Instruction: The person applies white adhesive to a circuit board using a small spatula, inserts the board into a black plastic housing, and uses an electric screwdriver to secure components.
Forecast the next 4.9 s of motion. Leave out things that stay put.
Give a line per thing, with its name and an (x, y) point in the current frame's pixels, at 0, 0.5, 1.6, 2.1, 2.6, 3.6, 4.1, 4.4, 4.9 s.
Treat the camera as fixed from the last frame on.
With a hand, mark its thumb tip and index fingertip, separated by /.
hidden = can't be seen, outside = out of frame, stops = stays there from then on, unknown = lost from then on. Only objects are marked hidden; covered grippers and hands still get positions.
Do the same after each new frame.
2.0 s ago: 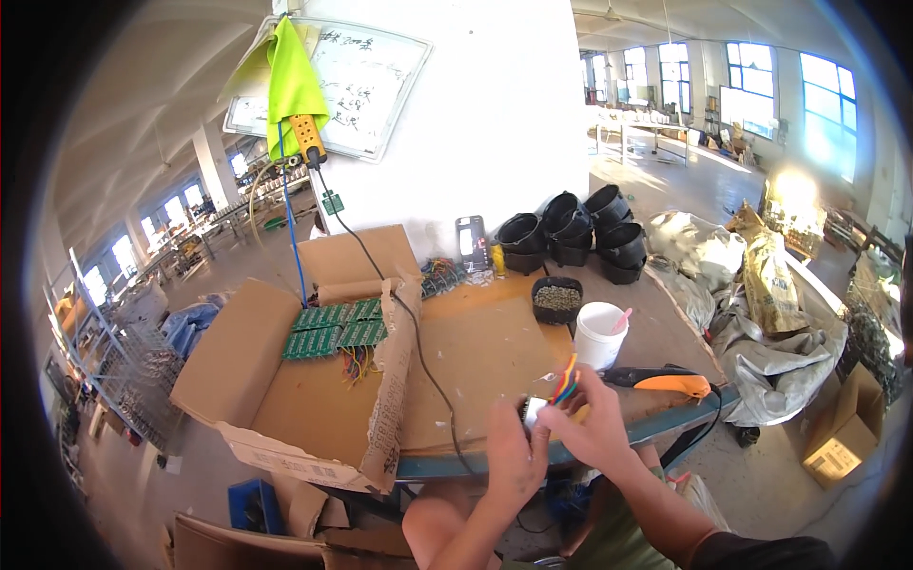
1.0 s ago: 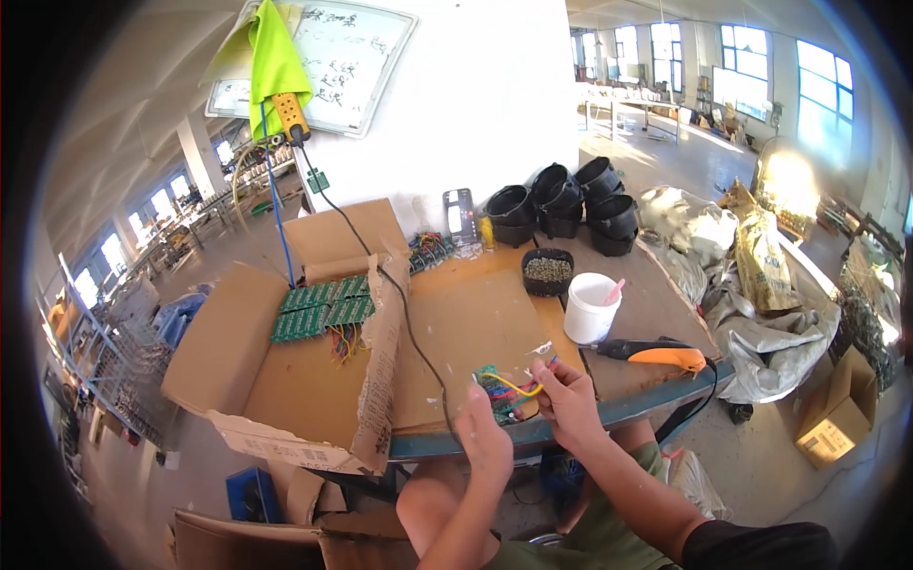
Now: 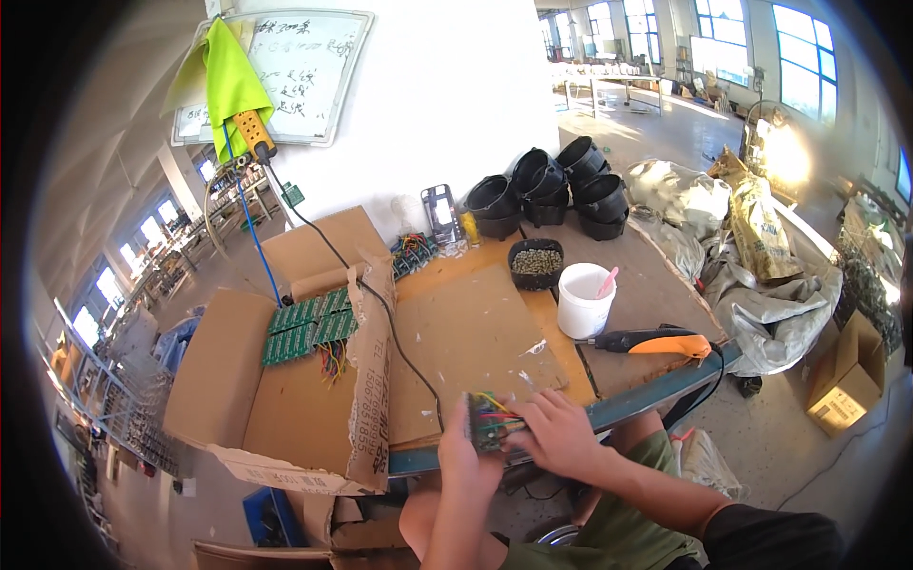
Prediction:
green circuit board with wires: (489, 423) (536, 422) (518, 323) (562, 318) (576, 314) (547, 328) (559, 331) (555, 337) (562, 341)
small pink spatula: (608, 281) (608, 281) (593, 281) (590, 270) (597, 281) (620, 267) (586, 304) (587, 314) (597, 300)
left hand: (458, 399)/(488, 394) (560, 484)/(563, 376) (554, 327)/(527, 317) (604, 319)/(555, 294) (607, 315)/(566, 289) (589, 349)/(557, 316) (600, 355)/(566, 315) (597, 360)/(561, 320) (598, 365)/(564, 313)
right hand: (513, 429)/(516, 406) (553, 430)/(580, 437) (599, 267)/(605, 264) (611, 269)/(608, 263) (605, 283)/(611, 279) (650, 263)/(643, 275) (620, 298)/(610, 302) (616, 310)/(611, 310) (634, 290)/(629, 291)

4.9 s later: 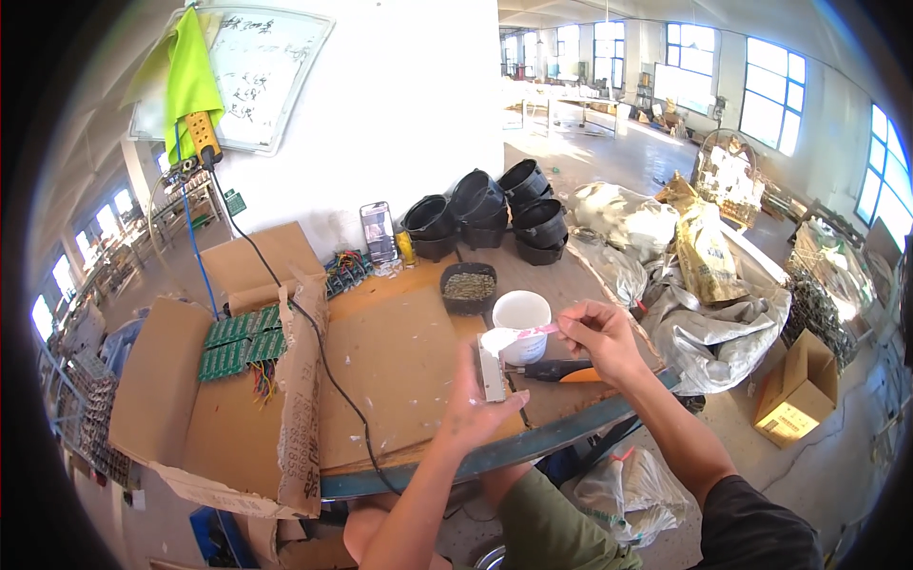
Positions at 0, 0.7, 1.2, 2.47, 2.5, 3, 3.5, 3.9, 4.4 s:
green circuit board with wires: (489, 372) (491, 372) (492, 370) (508, 336) (503, 335) (479, 342) (486, 345) stops
small pink spatula: (525, 333) (531, 321) (544, 308) (539, 301) (544, 297) (553, 286) (519, 334) (534, 331) (532, 345)
left hand: (526, 396)/(492, 344) (526, 402)/(500, 348) (521, 406)/(505, 348) (539, 345)/(494, 319) (540, 345)/(494, 319) (522, 366)/(484, 329) (532, 373)/(494, 328) stops
right hand: (565, 323)/(561, 322) (570, 309)/(566, 311) (581, 297)/(576, 301) (556, 285)/(556, 287) (563, 283)/(561, 285) (590, 284)/(582, 285) (557, 333)/(547, 324) (573, 322)/(563, 314) (573, 335)/(562, 330)

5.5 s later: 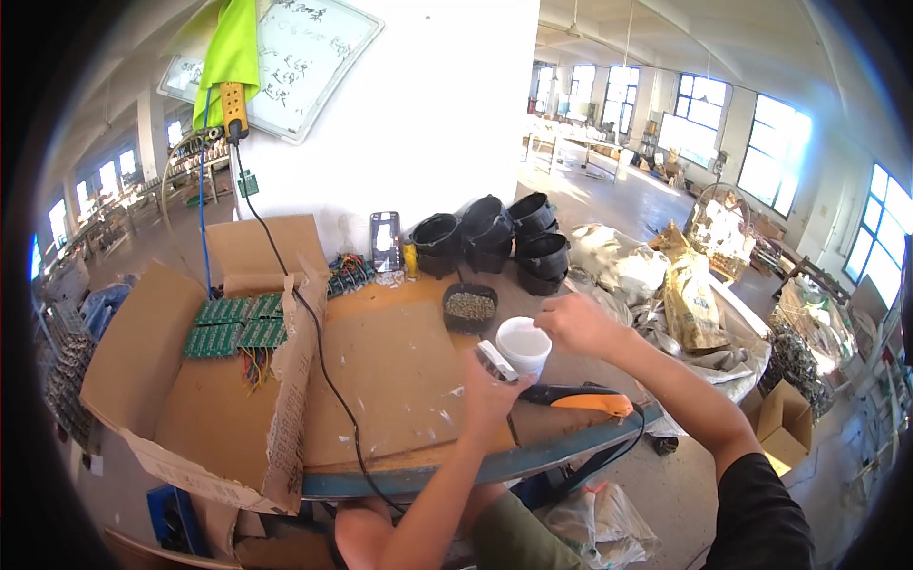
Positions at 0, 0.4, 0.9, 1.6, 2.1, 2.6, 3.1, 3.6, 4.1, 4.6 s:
green circuit board with wires: (495, 362) (507, 363) (499, 362) (505, 352) (498, 356) (499, 357) (514, 367) (511, 364) stops
small pink spatula: (534, 328) (525, 346) (557, 321) (532, 349) (547, 354) (549, 359) (553, 341) (552, 344) (560, 360) (564, 352)
left hand: (534, 375)/(495, 348) (540, 368)/(498, 348) (537, 373)/(495, 344) (550, 376)/(510, 341) (547, 388)/(508, 343) (550, 390)/(510, 341) (556, 399)/(523, 349) (555, 399)/(524, 345) stops
right hand: (553, 330)/(548, 327) (530, 339)/(524, 337) (587, 318)/(583, 319) (567, 353)/(554, 347) (580, 355)/(572, 342) (587, 352)/(575, 347) (590, 336)/(581, 330) (595, 341)/(586, 336) (605, 360)/(597, 352) (613, 360)/(606, 354)

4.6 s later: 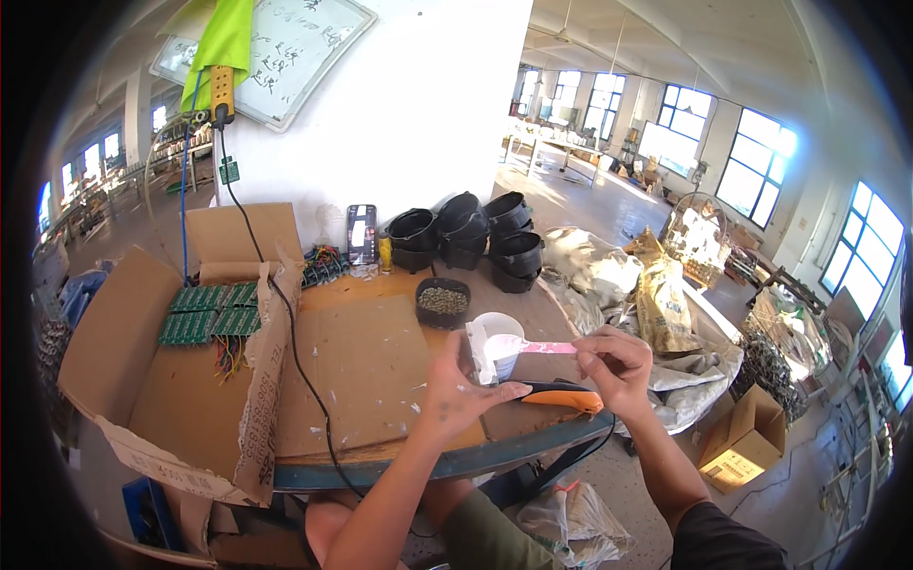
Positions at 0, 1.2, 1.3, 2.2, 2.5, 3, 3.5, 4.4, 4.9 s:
green circuit board with wires: (478, 353) (488, 361) (485, 360) (449, 358) (418, 390) (417, 452) (418, 467) (372, 519) (387, 502)
small pink spatula: (535, 346) (532, 313) (530, 308) hidden hidden (510, 341) stops
left hand: (527, 390)/(491, 335) (528, 409)/(503, 341) (525, 403)/(498, 337) (436, 375)/(470, 342) (443, 404)/(431, 387) (453, 459)/(402, 424) (455, 466)/(398, 452) (365, 545)/(346, 475) (386, 510)/(357, 470)
right hand: (583, 355)/(576, 349) (574, 314)/(566, 306) (573, 309)/(565, 302) (621, 447)/(622, 444) (565, 542)/(564, 544) (521, 511)/(518, 513) (503, 507)/(503, 510) (503, 509)/(505, 512) (516, 512)/(519, 514)

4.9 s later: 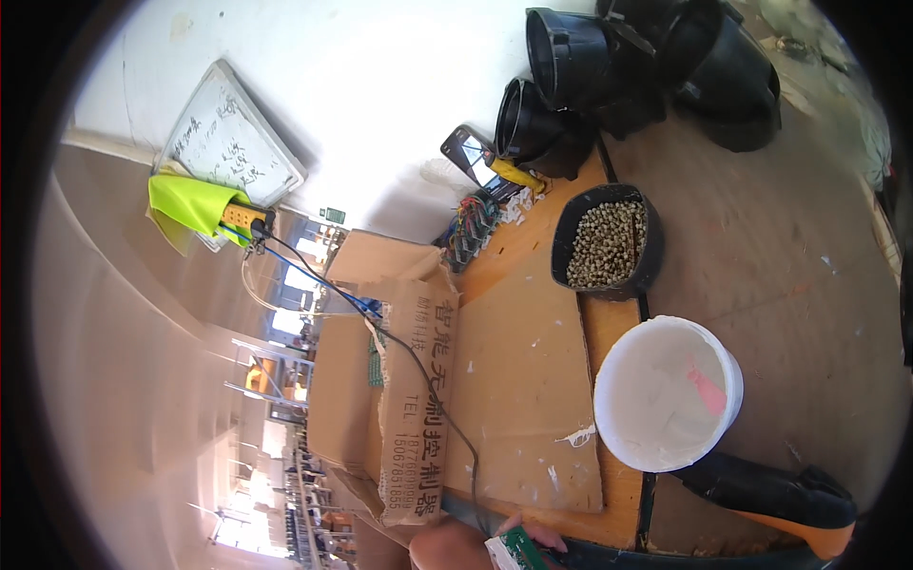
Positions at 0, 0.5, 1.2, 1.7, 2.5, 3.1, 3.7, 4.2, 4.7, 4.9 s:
green circuit board with wires: (516, 551) (511, 546) (448, 569) (463, 569) outside outside outside outside (480, 549) (479, 542)
left hand: (502, 564)/(507, 509) (536, 564)/(512, 508) outside/(463, 541) outside/(487, 536) outside outside outside (576, 569)/(494, 511) (575, 562)/(511, 489) (577, 560)/(517, 488)

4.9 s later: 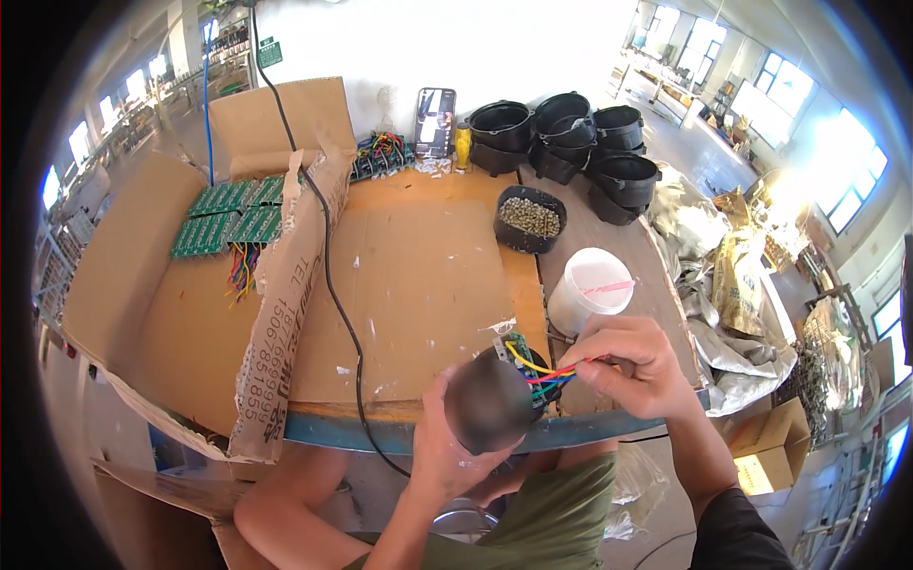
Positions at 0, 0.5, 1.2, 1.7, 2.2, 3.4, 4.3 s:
green circuit board with wires: (525, 370) (509, 385) (515, 390) (526, 388) stops
round black plastic housing: (495, 400) (494, 399) (505, 398) (521, 390) stops
orange and black electric screwdriver: (667, 373) (667, 373) (667, 373) (667, 373) (639, 374) (742, 443) (720, 512)
small metal screw: hidden hidden hidden hidden hidden (481, 454) (522, 473)
left hand: (517, 439)/(455, 369) (517, 437)/(459, 369) (537, 442)/(470, 372) (529, 439)/(459, 378) (521, 214)/(524, 211) (460, 442)/(477, 450) (494, 460)/(516, 463)
right hand: (581, 369)/(568, 365) (561, 382)/(549, 379) (541, 384)/(530, 380) (595, 360)/(599, 323) (614, 360)/(627, 363) (741, 442)/(736, 354) (723, 527)/(720, 462)

